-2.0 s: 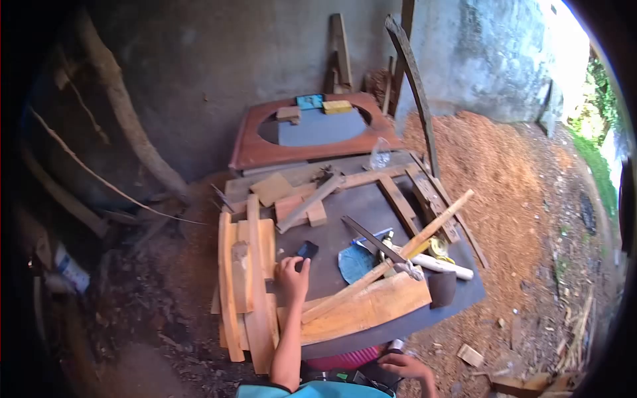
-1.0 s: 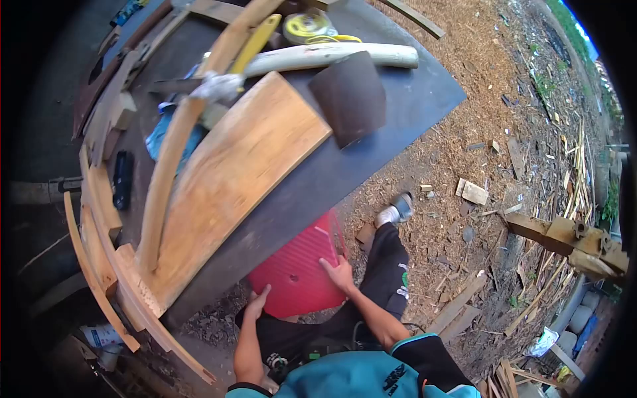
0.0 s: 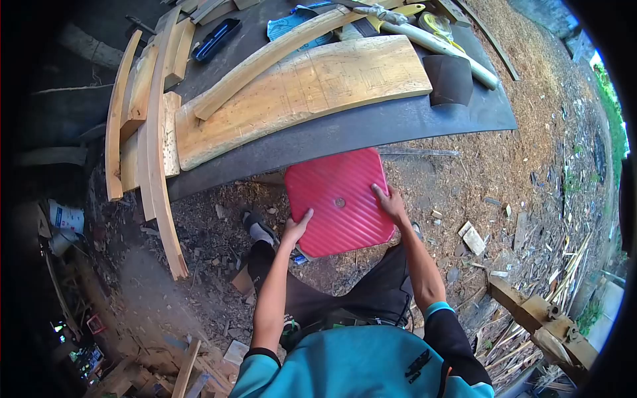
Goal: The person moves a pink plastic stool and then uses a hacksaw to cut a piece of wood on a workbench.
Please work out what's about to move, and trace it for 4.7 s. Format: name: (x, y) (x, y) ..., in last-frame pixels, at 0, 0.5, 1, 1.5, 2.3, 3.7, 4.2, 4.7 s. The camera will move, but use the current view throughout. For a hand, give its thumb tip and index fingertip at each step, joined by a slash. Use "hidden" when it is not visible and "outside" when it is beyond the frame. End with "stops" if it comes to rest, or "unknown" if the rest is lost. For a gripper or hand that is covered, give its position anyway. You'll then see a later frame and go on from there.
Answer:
pink plastic stool: (339, 203) (334, 181) (339, 211) (338, 208) (327, 212) (336, 208) (324, 212) (326, 216)
left hand: (312, 209)/(306, 213) (301, 180)/(289, 182) (312, 220)/(293, 212) (309, 215)/(289, 211) (295, 219)/(282, 212) unknown
right hand: (374, 186)/(378, 186) (368, 158)/(370, 160) (382, 188)/(384, 194) (374, 186)/(373, 193) (365, 193)/(366, 194) stops

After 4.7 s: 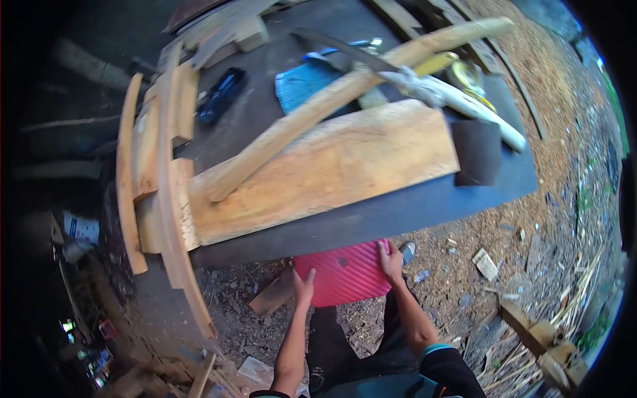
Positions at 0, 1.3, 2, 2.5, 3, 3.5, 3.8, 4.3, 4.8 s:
hacksaw: (363, 58) (363, 58) (350, 38) (350, 20) (346, 21) (394, 58) (396, 56) (363, 7) (331, 21)
long narrow wooden stick: (358, 82) (358, 82) (375, 73) (370, 78) (368, 79) (366, 81) (368, 80) (360, 55) (367, 56)
wide wooden plank: (326, 171) (326, 171) (326, 171) (326, 171) (326, 171) (326, 171) (326, 171) (304, 136) (309, 139)
left hand: (313, 268)/(297, 261) (323, 340)/(322, 333) (328, 133)/(319, 105) (315, 121)/(311, 93) (320, 126)/(306, 100) (357, 157)/(321, 77) (343, 112)/(318, 93) (328, 80)/(308, 70) (346, 82)/(326, 69)
right hand: (381, 243)/(386, 239) (402, 302)/(397, 293) (396, 93)/(382, 63) (392, 113)/(390, 69) (394, 117)/(392, 71) (403, 120)/(405, 78) (375, 138)/(398, 108) (368, 72)/(381, 37) (376, 83)/(367, 45)

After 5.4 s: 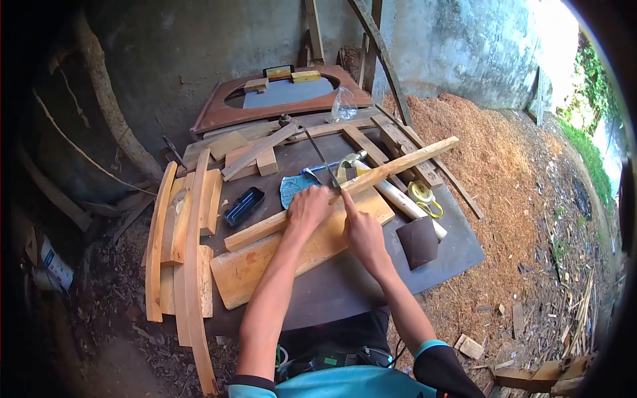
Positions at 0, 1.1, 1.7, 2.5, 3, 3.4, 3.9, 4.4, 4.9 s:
hacksaw: (324, 166) (344, 202) (327, 170) (338, 189) (396, 186) (345, 173) (333, 156) (355, 210) (352, 206)
right hand: (353, 226)/(352, 194) (375, 257)/(368, 226) (358, 225)/(353, 196) (367, 246)/(361, 215) (437, 292)/(437, 261) (369, 223)/(371, 210) (355, 218)/(356, 187) (384, 272)/(377, 241) (385, 267)/(377, 236)

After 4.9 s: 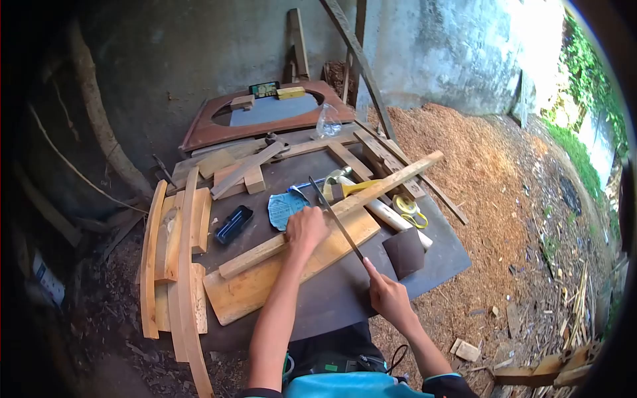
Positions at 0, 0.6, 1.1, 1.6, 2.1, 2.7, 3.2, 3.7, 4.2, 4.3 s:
hacksaw: (338, 222) (319, 192) (317, 192) (329, 204) (310, 178) (331, 211) (339, 223) (343, 229) (329, 209) (312, 186)
right hand: (373, 279)/(363, 249) (355, 256)/(345, 225) (352, 252)/(346, 222) (365, 268)/(357, 237) (345, 240)/(338, 209) (368, 274)/(358, 242) (373, 278)/(363, 247) (375, 287)/(367, 260) (363, 263)/(353, 232) (350, 245)/(339, 214)

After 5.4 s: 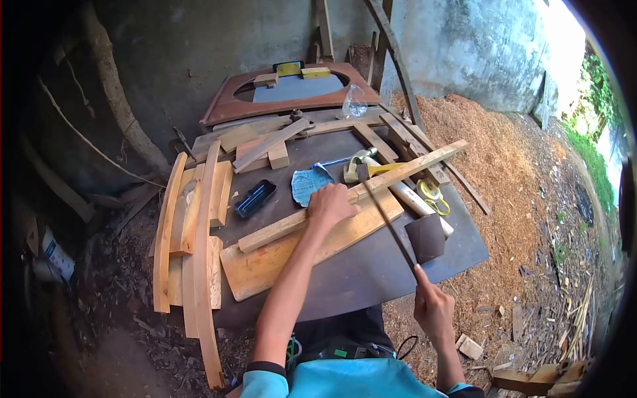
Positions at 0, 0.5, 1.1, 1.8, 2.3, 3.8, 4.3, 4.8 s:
hacksaw: (391, 227) (361, 170) (346, 154) (342, 158) (353, 178) (346, 164) (344, 165) (361, 195)
right hand: (420, 289)/(418, 265) (382, 231)/(383, 203) (368, 216)/(367, 191) (370, 226)/(365, 194) (377, 245)/(372, 214) (369, 224)/(366, 196) (372, 221)/(365, 193) (390, 261)/(385, 228)

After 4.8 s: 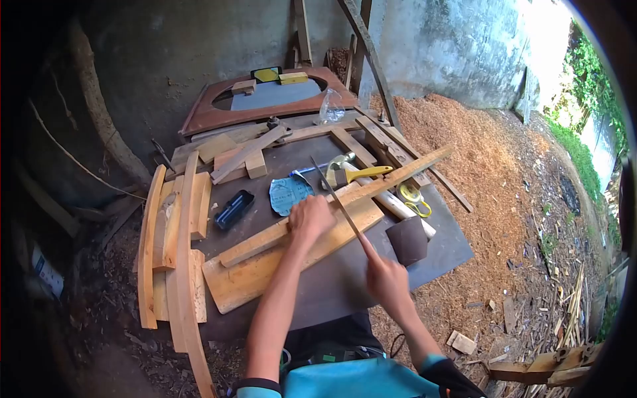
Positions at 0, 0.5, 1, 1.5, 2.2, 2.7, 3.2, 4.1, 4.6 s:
hacksaw: (338, 202) (339, 201) (323, 171) (322, 170) (323, 178) (384, 205) (374, 202) (317, 170) (333, 200)
long narrow wooden stick: (339, 203) (340, 203) (339, 204) (341, 204) (335, 205) (340, 204) (341, 189) (335, 200) (333, 197)
left hand: (325, 214)/(320, 212) (327, 217)/(321, 213) (326, 218)/(320, 214) (328, 217)/(323, 216) (327, 217)/(321, 214) (332, 216)/(321, 214) (340, 204)/(324, 196) (326, 212)/(317, 206) (317, 206)/(316, 208)
right hand: (372, 267)/(364, 234) (371, 268)/(365, 237) (352, 235)/(346, 203) (355, 237)/(347, 205) (359, 238)/(350, 210) (406, 287)/(410, 260) (394, 271)/(404, 244) (350, 227)/(344, 200) (369, 267)/(362, 237)

